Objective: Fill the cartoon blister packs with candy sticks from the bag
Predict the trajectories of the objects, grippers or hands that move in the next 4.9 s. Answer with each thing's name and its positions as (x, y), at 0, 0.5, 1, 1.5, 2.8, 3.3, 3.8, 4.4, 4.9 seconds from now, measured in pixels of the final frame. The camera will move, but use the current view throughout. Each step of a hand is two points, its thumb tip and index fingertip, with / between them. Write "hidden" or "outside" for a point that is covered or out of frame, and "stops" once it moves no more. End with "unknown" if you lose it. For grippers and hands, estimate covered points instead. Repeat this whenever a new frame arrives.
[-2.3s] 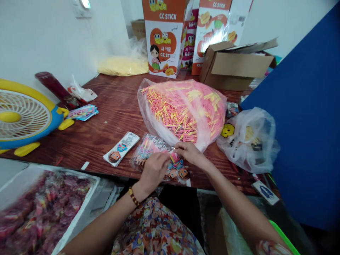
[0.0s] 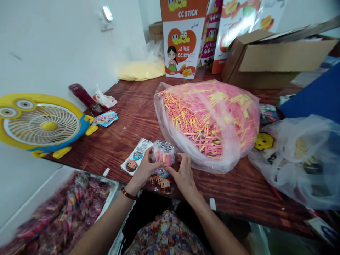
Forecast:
bundle of filled cartoon candy packs: (163, 166) (163, 161) (157, 166) (160, 164) outside (70, 197) (58, 212) (66, 205) (69, 199)
left hand: (163, 161)/(156, 148) (165, 166)/(160, 149) (152, 160)/(152, 149) (150, 159)/(150, 149) outside/(3, 236) (69, 192)/(67, 193) (58, 206)/(59, 205) (56, 215)/(61, 211) (61, 202)/(69, 203)
right hand: (168, 165)/(176, 154) (167, 171)/(167, 155) (173, 175)/(167, 156) (173, 170)/(169, 155) (85, 213)/(70, 213) (108, 200)/(105, 204) (97, 207)/(95, 211) (108, 213)/(106, 220) (121, 211)/(117, 215)

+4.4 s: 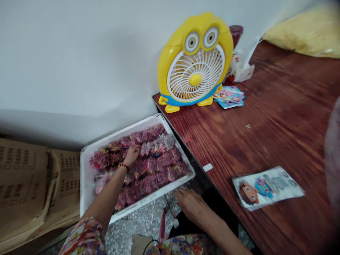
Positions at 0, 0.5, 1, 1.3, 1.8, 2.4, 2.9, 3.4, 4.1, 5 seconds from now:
clear cartoon blister pack: (267, 188) (267, 188) (267, 188) (267, 188) (269, 187) outside outside outside outside outside
left hand: (140, 149)/(142, 147) (149, 146)/(149, 147) (147, 137)/(147, 138) (267, 174)/(252, 167) (278, 169)/(272, 170) outside outside unknown
right hand: (183, 200)/(176, 200) (193, 208)/(186, 206) (206, 229)/(200, 219) outside/(252, 238) outside outside outside outside outside outside

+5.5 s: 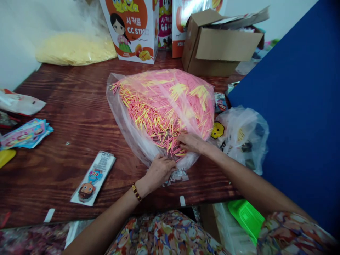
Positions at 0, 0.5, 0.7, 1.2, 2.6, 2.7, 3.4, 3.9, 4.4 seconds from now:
clear cartoon blister pack: (175, 176) (176, 176) (176, 176) (175, 176) (151, 174) (149, 174) (135, 167) (137, 167) (145, 160)
small bunch of pink candy sticks: hidden hidden hidden hidden hidden hidden hidden (167, 134) (161, 127)
left hand: (177, 168)/(173, 171) (177, 168)/(174, 171) (177, 168)/(173, 170) (176, 167)/(174, 170) (150, 166)/(152, 168) (148, 166)/(151, 168) (135, 152)/(138, 153) (138, 152)/(140, 152) (149, 144)/(153, 147)
right hand: (180, 144)/(178, 145) (189, 144)/(187, 145) (187, 145)/(186, 145) (185, 144)/(184, 144) (165, 133)/(164, 133) (164, 134)/(162, 134) (162, 128)/(160, 130) (160, 128)/(163, 133) (166, 115)/(161, 118)

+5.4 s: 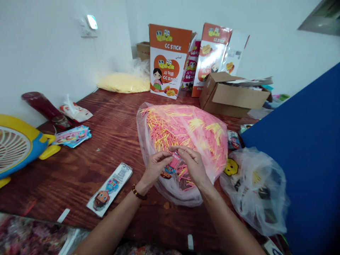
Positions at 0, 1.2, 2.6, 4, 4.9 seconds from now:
clear cartoon blister pack: (170, 167) (160, 166) (158, 174) (152, 176) (149, 185)
small bunch of pink candy sticks: (175, 159) (162, 161) (160, 170) (154, 169) (156, 179)
left hand: (173, 158)/(173, 156) (166, 167)/(163, 167) (159, 175)/(160, 177) (155, 174)/(155, 174) (135, 168)/(134, 161)
right hand: (180, 148)/(173, 148) (166, 160)/(168, 163) (168, 162)/(176, 166) (181, 148)/(185, 154) (187, 169)/(184, 168)

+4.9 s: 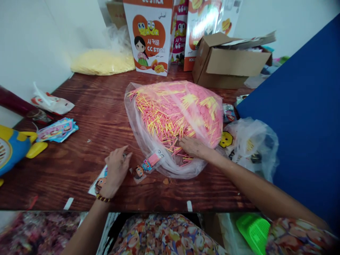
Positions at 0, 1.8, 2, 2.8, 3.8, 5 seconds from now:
clear cartoon blister pack: (102, 181) hidden (104, 174) (156, 164) (160, 154) (151, 163)
small bunch of pink and yellow candy sticks: hidden hidden (178, 141) (168, 141) (166, 145) (153, 162)
right hand: (183, 147)/(181, 147) (174, 139)/(172, 138) (178, 134)/(178, 131) (168, 144)/(168, 144) (169, 135)/(164, 126) (173, 146)/(173, 149)

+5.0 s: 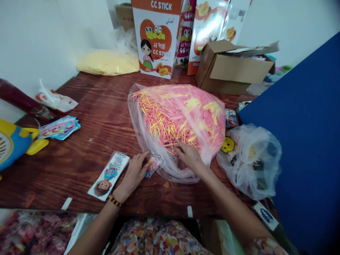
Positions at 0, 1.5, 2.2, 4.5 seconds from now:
clear cartoon blister pack: (152, 166) (141, 175) stops
small bunch of pink and yellow candy sticks: (154, 164) (147, 167) stops
left hand: (149, 163)/(150, 153) (116, 160)/(111, 156) (112, 159)/(109, 156) (106, 158)/(104, 158)
right hand: (176, 149)/(174, 152) (195, 146)/(193, 145) (190, 142)/(188, 144) (182, 141)/(182, 140)

